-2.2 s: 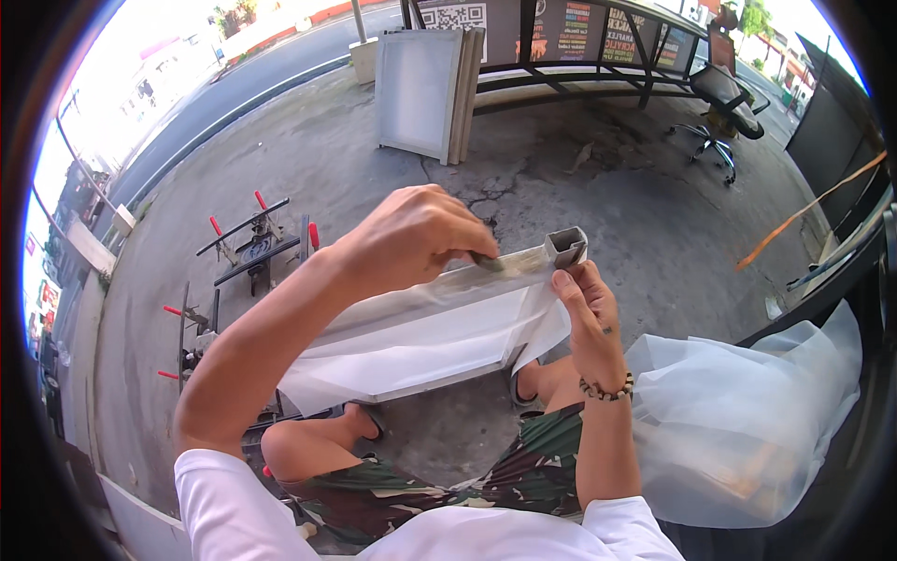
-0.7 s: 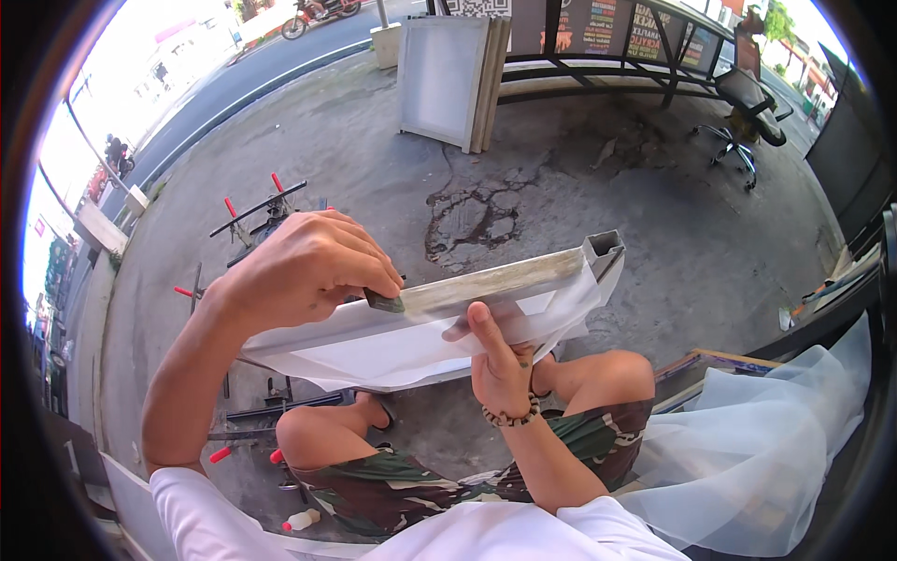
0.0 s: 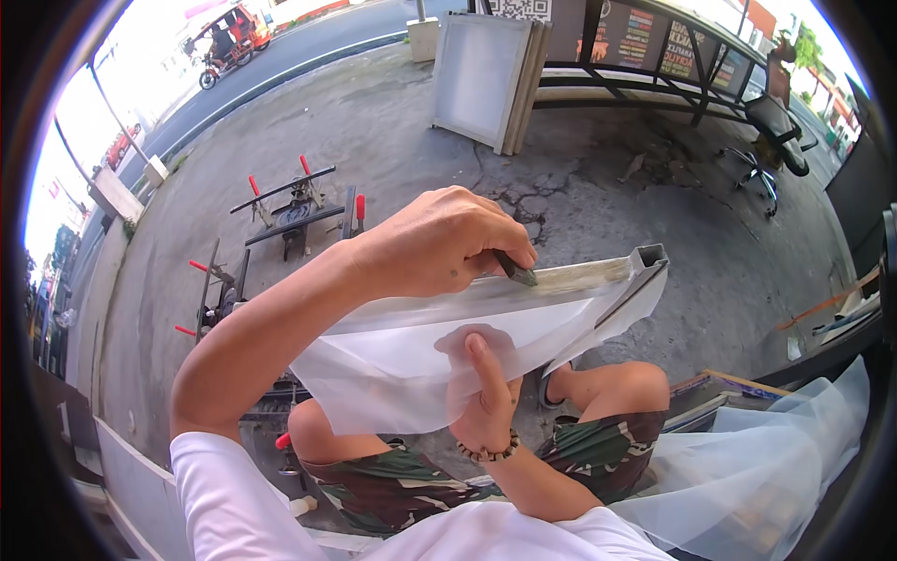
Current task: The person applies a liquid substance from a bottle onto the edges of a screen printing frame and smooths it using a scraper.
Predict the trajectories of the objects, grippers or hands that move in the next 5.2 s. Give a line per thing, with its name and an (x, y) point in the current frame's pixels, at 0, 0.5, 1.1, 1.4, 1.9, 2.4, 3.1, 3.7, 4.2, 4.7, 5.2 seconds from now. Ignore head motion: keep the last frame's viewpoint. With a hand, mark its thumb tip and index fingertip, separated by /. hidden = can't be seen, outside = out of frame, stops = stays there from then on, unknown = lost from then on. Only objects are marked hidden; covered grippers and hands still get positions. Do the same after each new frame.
small green scraper: (516, 269) (503, 274) (494, 286) (380, 293) (335, 295) (383, 282) (409, 279) (325, 299) (278, 288) (361, 321) (293, 322)
aluminum screen printing frame with white mesh: (462, 330) (459, 336) (453, 331) (460, 329) (443, 333) (439, 337) (438, 337) (447, 334) (421, 341) (414, 349) (428, 343)
left hand: (481, 259)/(523, 258) (468, 268)/(509, 265) (464, 273)/(498, 275) (360, 282)/(390, 282) (307, 289)/(340, 289) (350, 273)/(386, 268) (378, 279)/(407, 271) (297, 298)/(322, 291) (258, 290)/(277, 279) (343, 313)/(366, 315) (270, 319)/(293, 318)
right hand: (473, 349)/(474, 328) (500, 358)/(480, 338) (458, 325)/(446, 321) (464, 326)/(452, 320) (453, 339)/(447, 327) (401, 351)/(405, 332) (387, 338)/(382, 340) (386, 339)/(382, 336) (368, 357)/(372, 337) (354, 361)/(352, 344) (361, 371)/(358, 349)

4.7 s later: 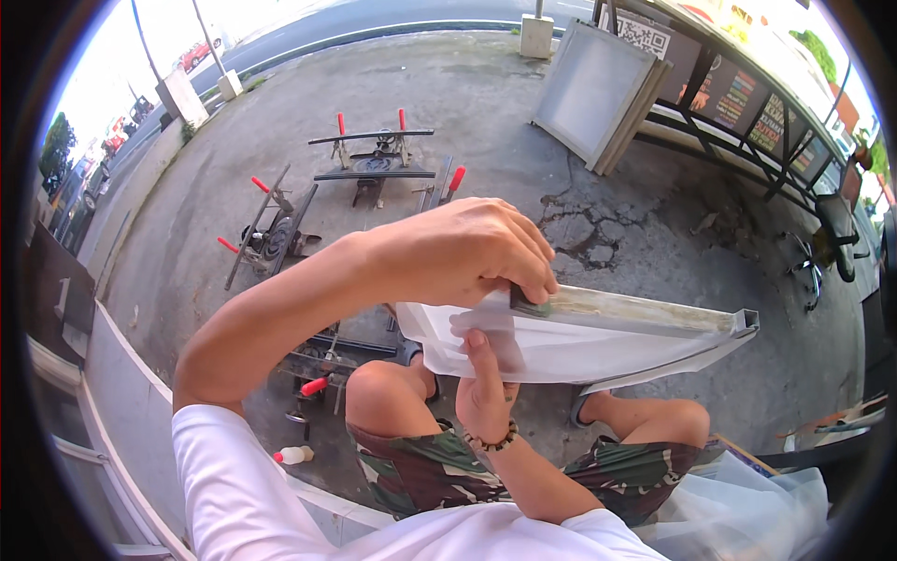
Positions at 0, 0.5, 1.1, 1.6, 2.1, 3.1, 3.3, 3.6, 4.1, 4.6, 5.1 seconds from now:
small green scraper: (530, 300) (445, 279) (401, 238) (401, 256) (428, 204) (418, 250) (416, 260) (414, 275) (306, 427) (362, 551) hidden
aluminum screen printing frame with white mesh: (547, 339) (551, 336) (543, 336) (547, 336) (547, 341) (570, 350) (571, 344) (570, 343) (539, 347) (514, 351) (538, 335)
left hand: (506, 286)/(541, 297) (413, 267)/(449, 275) (365, 225)/(395, 238) (375, 245)/(403, 252) (389, 199)/(418, 190) (398, 287)/(401, 243) (415, 264)/(418, 220) (396, 288)/(399, 233) (307, 419)/(294, 400) (338, 509)/(325, 506) (298, 444)/(283, 443)
right hand: (479, 335)/(479, 318) (473, 346)/(475, 323) (477, 344)/(474, 321) (475, 348)/(479, 320) (477, 347)/(477, 320) (483, 343)/(488, 312) (477, 350)/(478, 317) (481, 348)/(478, 317) (484, 344)/(478, 318) (526, 337)/(517, 333) (556, 385)/(566, 363)

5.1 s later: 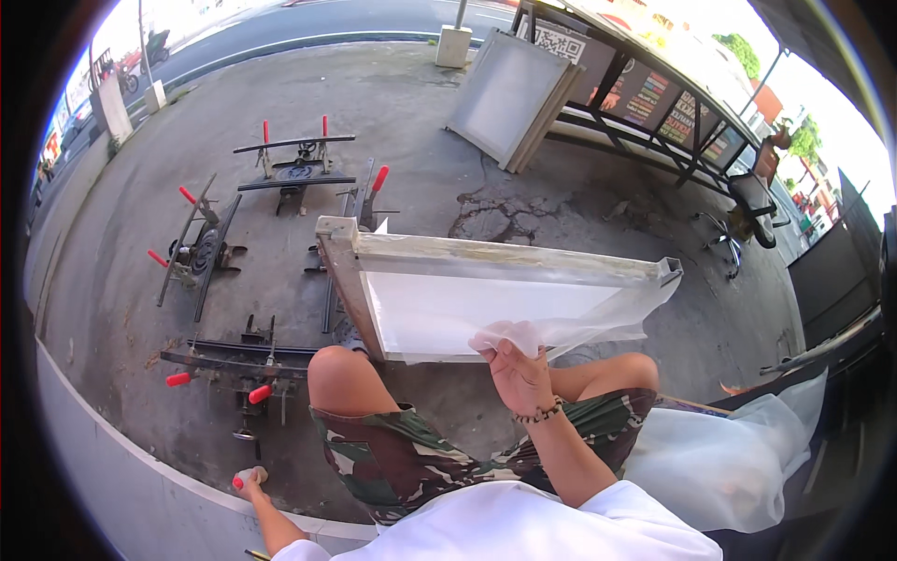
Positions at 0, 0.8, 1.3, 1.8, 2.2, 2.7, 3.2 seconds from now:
plastic glue bottle with red cap: (249, 478) (173, 235) (622, 206) (646, 208) stops
aluminum screen printing frame with white mesh: (484, 302) (493, 301) (543, 310) (571, 311) stops
left hand: (253, 468)/(237, 470) (186, 259)/(164, 212) (629, 201)/(655, 209) (661, 201)/(677, 220) (653, 201)/(686, 216) (651, 206)/(684, 217) (655, 209)/(684, 218)
right hand: (507, 345)/(512, 324) (644, 296)/(635, 288) (650, 288)/(637, 290) stops

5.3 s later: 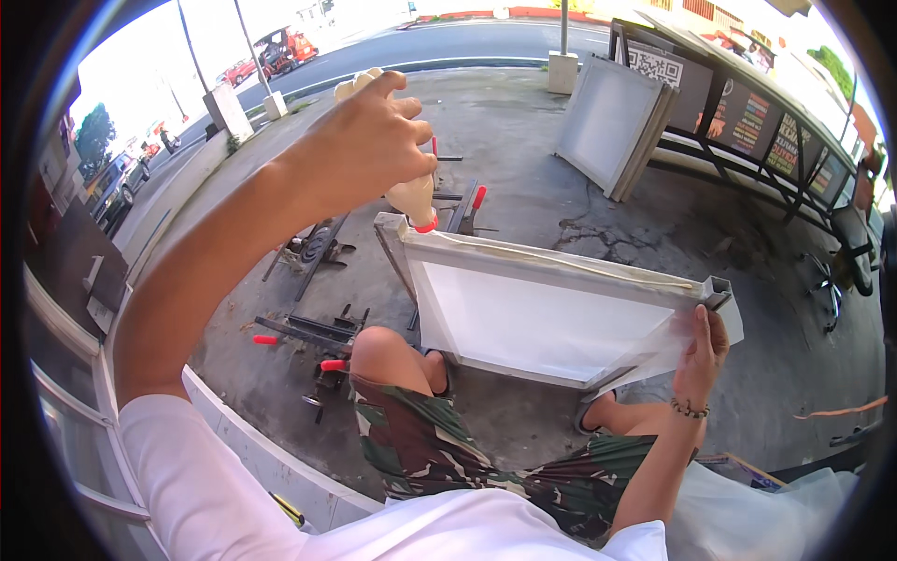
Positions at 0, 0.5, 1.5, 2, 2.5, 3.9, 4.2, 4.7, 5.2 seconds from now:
small green scraper: hidden hidden hidden hidden (355, 539) (616, 245) (676, 266) (693, 279) (676, 279)
plastic glue bottle with red cap: (401, 171) (385, 154) (276, 367) (323, 445) (336, 442) stops
aluminum screen printing frame with white mesh: (540, 311) (539, 310) (529, 304) (542, 304) (570, 296) (569, 316) (590, 312) (604, 310) (604, 307)
left hand: (384, 163)/(414, 168) (389, 187)/(402, 182) (296, 367)/(281, 358) (353, 436)/(331, 439) (359, 455)/(335, 454) (592, 243)/(616, 229) (665, 261)/(685, 259) (674, 262)/(694, 265) (658, 260)/(680, 267)
right hand: (700, 315)/(698, 307) (697, 315)/(697, 305) (685, 304)/(684, 293) (706, 306)/(710, 284) (716, 307)/(721, 275) (698, 312)/(688, 313) stops

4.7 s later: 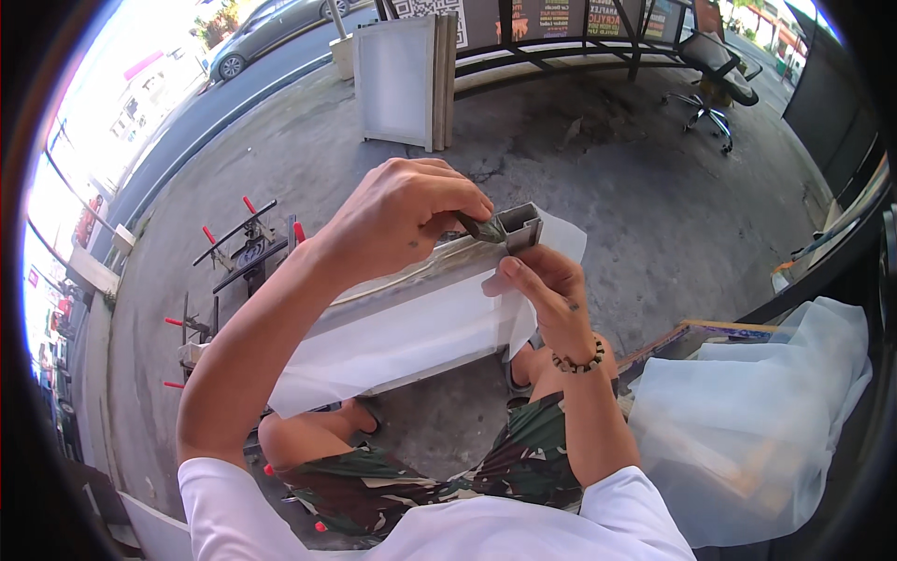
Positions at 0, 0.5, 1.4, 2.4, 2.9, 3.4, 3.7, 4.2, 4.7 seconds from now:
small green scraper: (484, 227) (461, 240) (268, 300) (262, 323) (297, 291) (213, 339) (447, 235) (274, 325) (206, 350)
aluminum screen printing frame with white mesh: (392, 325) (394, 320) (374, 329) (367, 337) (372, 336) (372, 339) (377, 331) (369, 338) (339, 346)
left hand: (444, 225)/(470, 214) (424, 233)/(452, 227) (248, 302)/(262, 294) (231, 324)/(246, 319) (271, 287)/(294, 277) (206, 331)/(222, 325) (408, 237)/(435, 226) (249, 314)/(270, 315) (188, 350)/(203, 341)
right hand: (509, 266)/(497, 266) (513, 263)/(499, 264) (523, 261)/(511, 265) (538, 257)/(529, 260) (535, 257)/(526, 260) (528, 263)/(518, 269) (526, 259)/(515, 265) (530, 256)/(520, 263) (407, 381)/(399, 332)

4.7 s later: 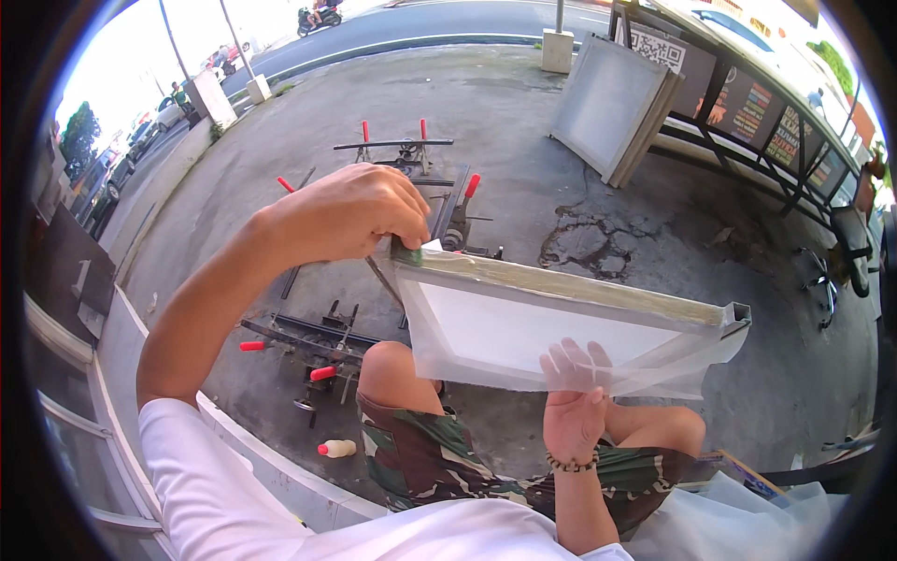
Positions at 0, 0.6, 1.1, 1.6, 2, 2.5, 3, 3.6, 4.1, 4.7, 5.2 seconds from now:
small green scraper: (406, 252) (452, 223) (446, 239) (409, 256) (406, 252) (407, 257) (421, 264) (507, 278) (384, 237) (387, 242) (397, 241)
aluminum screen printing frame with white mesh: (540, 325) (554, 328) (559, 326) (561, 328) (556, 328) (558, 326) (572, 331) (578, 334) (563, 329) (553, 322) (561, 328)
left hand: (380, 238)/(414, 242) (418, 209)/(448, 208) (419, 229)/(451, 223) (398, 240)/(431, 248) (386, 240)/(422, 243) (393, 280)/(404, 254) (421, 276)/(425, 247) (491, 288)/(498, 258) (392, 233)/(393, 211) (391, 234)/(394, 217) (399, 252)/(396, 224)
right hand: (600, 389)/(595, 342) (563, 349)/(562, 324) (521, 316)/(529, 305) (518, 317)/(527, 305) (517, 317)/(533, 302) (516, 318)/(522, 303) (516, 312)/(523, 299) (518, 313)/(527, 298) (469, 323)/(485, 307) (426, 286)/(446, 266) (426, 294)/(447, 270)

